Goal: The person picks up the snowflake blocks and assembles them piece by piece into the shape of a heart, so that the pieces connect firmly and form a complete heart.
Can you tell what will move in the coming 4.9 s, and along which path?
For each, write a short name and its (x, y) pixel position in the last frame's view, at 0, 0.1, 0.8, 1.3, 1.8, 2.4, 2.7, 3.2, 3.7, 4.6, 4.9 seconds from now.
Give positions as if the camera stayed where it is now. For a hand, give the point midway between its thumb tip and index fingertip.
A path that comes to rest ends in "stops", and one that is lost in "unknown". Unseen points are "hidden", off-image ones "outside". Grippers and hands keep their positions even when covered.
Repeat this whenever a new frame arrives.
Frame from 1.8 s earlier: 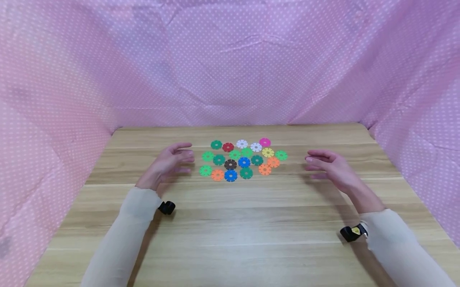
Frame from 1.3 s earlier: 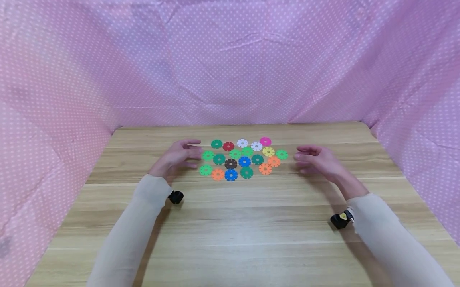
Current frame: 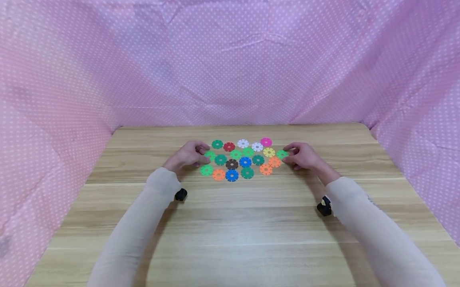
light green snowflake block: (209, 155) (210, 156) (210, 154) (207, 154) (209, 153) (217, 149) (221, 147) (226, 144) (234, 146) (242, 151) (242, 151)
light green snowflake block: (282, 155) (282, 154) (282, 154) (285, 154) (286, 155) (285, 151) (284, 150) (278, 151) (269, 157) (256, 157) (256, 157)
left hand: (207, 156) (206, 156) (207, 156) (203, 154) (204, 152) (210, 148) (213, 146) (219, 143) (227, 146) (234, 150) (234, 150)
right hand: (283, 156) (283, 156) (284, 156) (287, 154) (290, 153) (290, 150) (288, 150) (282, 153) (273, 157) (261, 157) (261, 158)

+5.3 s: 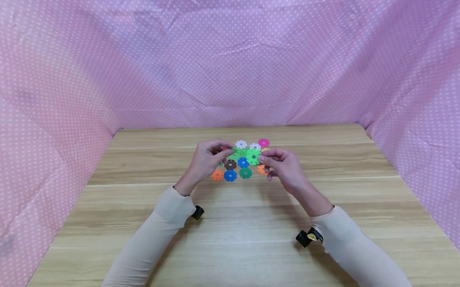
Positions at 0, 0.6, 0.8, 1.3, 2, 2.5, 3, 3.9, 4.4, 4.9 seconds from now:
light green snowflake block: (240, 151) (242, 152) (241, 152) (242, 152) (240, 154) (239, 152) (239, 147) (230, 147) (216, 147) (211, 147)
light green snowflake block: (253, 157) (251, 158) (251, 159) (250, 159) (248, 160) (249, 157) (246, 152) (239, 152) (224, 152) (219, 154)
left hand: (232, 150) (234, 152) (234, 153) (236, 152) (234, 153) (230, 148) (239, 161) (236, 158) (221, 157) (216, 159)
right hand: (258, 158) (256, 160) (255, 160) (255, 160) (252, 162) (252, 159) (250, 154) (244, 155) (248, 151) (237, 144)

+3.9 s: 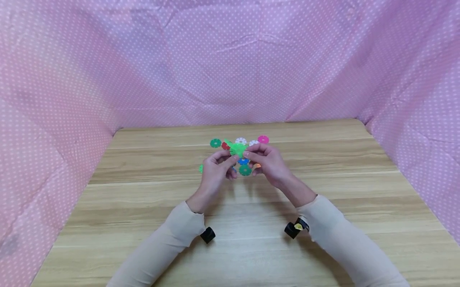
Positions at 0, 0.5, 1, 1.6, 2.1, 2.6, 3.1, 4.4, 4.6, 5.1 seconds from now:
light green snowflake block: (229, 144) (215, 145) (210, 145) (204, 145) (207, 146) (208, 146) (213, 146) (235, 146) stops
light green snowflake block: (238, 150) (223, 149) (218, 151) (213, 151) (215, 151) (216, 152) (221, 151) (243, 152) stops
red snowflake block: (226, 147) (226, 147) (226, 147) (226, 147) (224, 145) (224, 143) (229, 143) (251, 142) (251, 143) (254, 145)
left hand: (235, 156) (220, 155) (215, 157) (210, 156) (212, 157) (213, 157) (218, 156) (239, 157) stops
right hand: (243, 153) (247, 148) (236, 142) (227, 142) (224, 144) (225, 143) (232, 140) (256, 140) stops

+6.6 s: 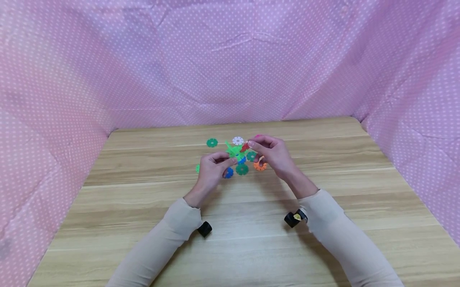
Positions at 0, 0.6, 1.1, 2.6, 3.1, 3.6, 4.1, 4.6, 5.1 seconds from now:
light green snowflake block: (229, 147) (231, 148) (228, 146) (220, 138) (216, 139) (220, 141) (223, 140) (224, 141) (226, 143)
light green snowflake block: (237, 153) (238, 153) (236, 150) (226, 147) (223, 148) (225, 148) (228, 149) (230, 148) (232, 150)
red snowflake block: (245, 147) (246, 149) (243, 146) (234, 143) (231, 144) (234, 143) (238, 144) (239, 144) (241, 145)
dark green snowflake block: (252, 156) (252, 156) (252, 156) (252, 156) (252, 156) (252, 156) (252, 157) (252, 157) (256, 147)
left hand: (234, 159) (235, 160) (236, 158) (220, 151) (217, 153) (220, 153) (224, 153) (225, 154) (228, 156)
right hand: (247, 143) (247, 145) (244, 140) (265, 142) (264, 152) (253, 154) (253, 156) (254, 154) (259, 144)

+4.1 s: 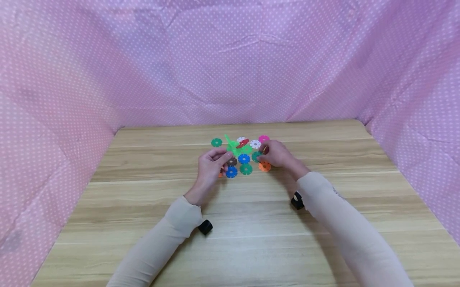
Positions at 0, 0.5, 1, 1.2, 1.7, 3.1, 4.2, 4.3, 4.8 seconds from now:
light green snowflake block: (229, 140) (230, 141) (232, 142) (234, 143) (235, 145) (235, 145) (240, 158) (242, 164) (243, 173)
light green snowflake block: (234, 148) (235, 148) (237, 150) (239, 151) (241, 152) (240, 153) (248, 162) (249, 166) (253, 173)
red snowflake block: (243, 143) (244, 144) (247, 145) (249, 146) (250, 146) (247, 149) (253, 153) (254, 156) (251, 164)
dark green snowflake block: (257, 157) (257, 157) (261, 146) (263, 141) (263, 140) (256, 145) (259, 144) (257, 146) (250, 152)
left hand: (229, 152) (231, 153) (233, 155) (235, 156) (237, 157) (235, 156) (223, 147) (225, 144) (243, 149)
right hand: (257, 156) (258, 155) (264, 144) (267, 139) (267, 137) (259, 144) (261, 140) (260, 142) (249, 147)

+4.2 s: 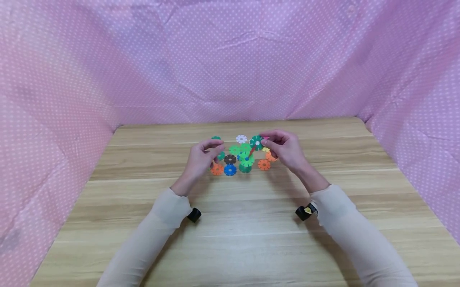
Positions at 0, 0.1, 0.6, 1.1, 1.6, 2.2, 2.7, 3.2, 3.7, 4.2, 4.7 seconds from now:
light green snowflake block: (239, 156) (241, 162) (241, 172) (240, 176) (235, 172) (233, 174) stops
light green snowflake block: (247, 160) (248, 164) (252, 171) (250, 174) (245, 169) (242, 171) (242, 173) (244, 174) (246, 174) (247, 175) (244, 177)
red snowflake block: (252, 151) (252, 154) (250, 162) (248, 165) (241, 161) (238, 162) (240, 164) (242, 165) stops
dark green snowflake block: (257, 143) (256, 144) (249, 150) (245, 154) (238, 151) (235, 152) (237, 154) (241, 155) (243, 154) (244, 154) (245, 158)
orange snowflake block: (264, 165) (264, 165) (264, 165) (264, 165) (264, 165) (264, 165) (263, 165) (261, 151) (257, 151) (256, 152) (257, 157)
left hand: (222, 145) (224, 142) (242, 147) (240, 153) (231, 151) (229, 154) (230, 154) (234, 155) (237, 155) stops
right hand: (260, 138) (258, 140) (248, 146) (244, 148) (256, 153) (262, 166) (264, 164) (264, 150) (261, 151) (260, 154) (257, 160)

